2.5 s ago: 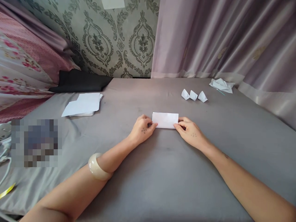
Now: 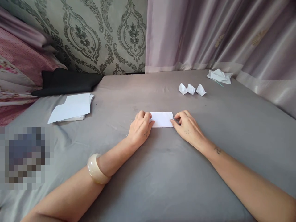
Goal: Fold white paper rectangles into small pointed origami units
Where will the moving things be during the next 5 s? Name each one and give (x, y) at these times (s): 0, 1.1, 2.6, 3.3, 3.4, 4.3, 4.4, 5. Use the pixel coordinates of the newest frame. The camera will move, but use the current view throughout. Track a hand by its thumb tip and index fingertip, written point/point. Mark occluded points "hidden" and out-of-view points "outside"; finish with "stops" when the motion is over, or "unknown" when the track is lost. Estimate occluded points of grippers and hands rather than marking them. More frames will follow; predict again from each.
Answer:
left hand: (152, 122)/(151, 120) (150, 138)/(153, 134) (154, 115)/(153, 113) (155, 126)/(161, 123) (155, 126)/(160, 123) (156, 126)/(157, 127) (156, 123)/(156, 126) (154, 119)/(153, 126)
right hand: (172, 120)/(174, 121) (166, 135)/(168, 132) (168, 123)/(167, 118) (171, 120)/(170, 118) (169, 128)/(169, 117) (168, 125)/(164, 126) (167, 122)/(165, 126) (165, 118)/(171, 124)

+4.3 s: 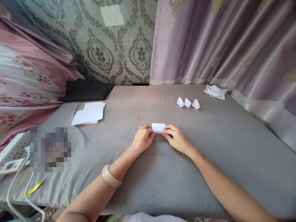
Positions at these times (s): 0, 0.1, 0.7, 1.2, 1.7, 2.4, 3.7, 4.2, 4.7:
left hand: (154, 133)/(155, 134) (154, 131)/(154, 133) (153, 128)/(152, 133) (152, 127)/(152, 133) (152, 128)/(152, 134) (152, 128)/(152, 133) (154, 129)/(157, 128) (152, 131)/(157, 128) (152, 132)/(157, 128)
right hand: (163, 134)/(161, 134) (163, 131)/(162, 134) (162, 127)/(167, 133) (163, 126)/(167, 132) (163, 126)/(167, 132) (163, 126)/(167, 132) (165, 126)/(169, 130) (156, 139)/(154, 133) (154, 141)/(155, 132)

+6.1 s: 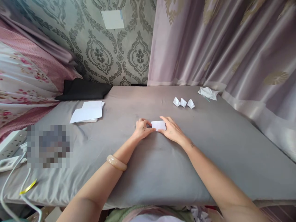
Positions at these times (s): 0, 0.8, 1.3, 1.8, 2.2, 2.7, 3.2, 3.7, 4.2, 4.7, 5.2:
white paper sheet: (159, 125) (152, 119) (151, 121) (150, 123) (150, 121) (150, 122) stops
left hand: (154, 130)/(151, 127) (145, 127)/(150, 120) (145, 130)/(152, 126) (147, 132)/(151, 131) (148, 128)/(150, 129) (148, 127)/(149, 129) (148, 127)/(148, 129) (149, 127)/(148, 130) (149, 127)/(148, 130) (148, 127)/(146, 127) (148, 127)/(146, 127)
right hand: (159, 129)/(160, 118) (160, 124)/(155, 125) (158, 130)/(152, 129) (160, 130)/(154, 128) (158, 127)/(155, 129) (158, 125)/(156, 128) (157, 124)/(157, 127) (157, 125)/(158, 127) (158, 124)/(158, 126) (158, 125)/(160, 126) (162, 125)/(159, 124)

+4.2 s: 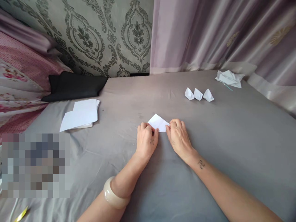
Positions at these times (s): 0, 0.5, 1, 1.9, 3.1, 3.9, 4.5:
white paper sheet: (158, 123) (159, 123) (160, 124) (158, 124) (154, 127) stops
left hand: (156, 130)/(155, 134) (155, 130)/(153, 130) (155, 130)/(153, 129) (147, 125)/(147, 119) (151, 153)/(161, 147) (151, 151)/(157, 142) (152, 150)/(157, 140)
right hand: (167, 126)/(168, 127) (167, 127)/(170, 127) (174, 128)/(169, 125) (159, 140)/(159, 130) (162, 128)/(159, 125) (160, 123)/(160, 127) (160, 124)/(161, 127)

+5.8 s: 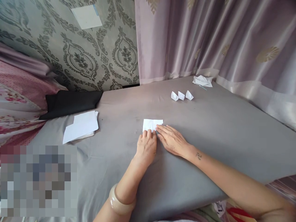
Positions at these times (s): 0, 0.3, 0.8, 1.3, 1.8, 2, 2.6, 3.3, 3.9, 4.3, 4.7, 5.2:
left hand: (152, 142)/(154, 133) (151, 143)/(154, 132) (151, 142)/(154, 132) (146, 134)/(150, 128) (141, 136)/(147, 124) (146, 134)/(154, 129) (153, 130)/(154, 132) (151, 127)/(151, 129) (151, 127)/(149, 126) (148, 127)/(149, 127) stops
right hand: (160, 135)/(155, 129) (164, 131)/(159, 126) (165, 130)/(160, 125) (158, 134)/(153, 128) (159, 131)/(152, 127) (160, 131)/(153, 128) (166, 132)/(157, 132) (167, 132)/(158, 133) (168, 132)/(155, 133) (168, 133)/(155, 133) (167, 132)/(155, 133) (164, 133)/(156, 135)

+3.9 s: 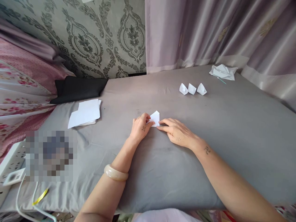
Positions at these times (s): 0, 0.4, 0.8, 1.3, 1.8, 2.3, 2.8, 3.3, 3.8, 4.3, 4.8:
left hand: (152, 122)/(151, 120) (149, 121)/(150, 121) (149, 121)/(149, 121) (149, 121)/(150, 120) (150, 121)/(150, 121) (150, 121)/(150, 121) (150, 121)/(150, 121) (150, 121)/(151, 122) (151, 121)/(152, 121) (155, 132)/(155, 126) (153, 136)/(150, 128)
right hand: (169, 130)/(156, 128) (169, 130)/(155, 129) (168, 129)/(155, 129) (165, 130)/(156, 131) (163, 126)/(157, 128) (168, 127)/(153, 125) (168, 128)/(154, 128) (160, 125)/(155, 128) (157, 125)/(153, 126) stops

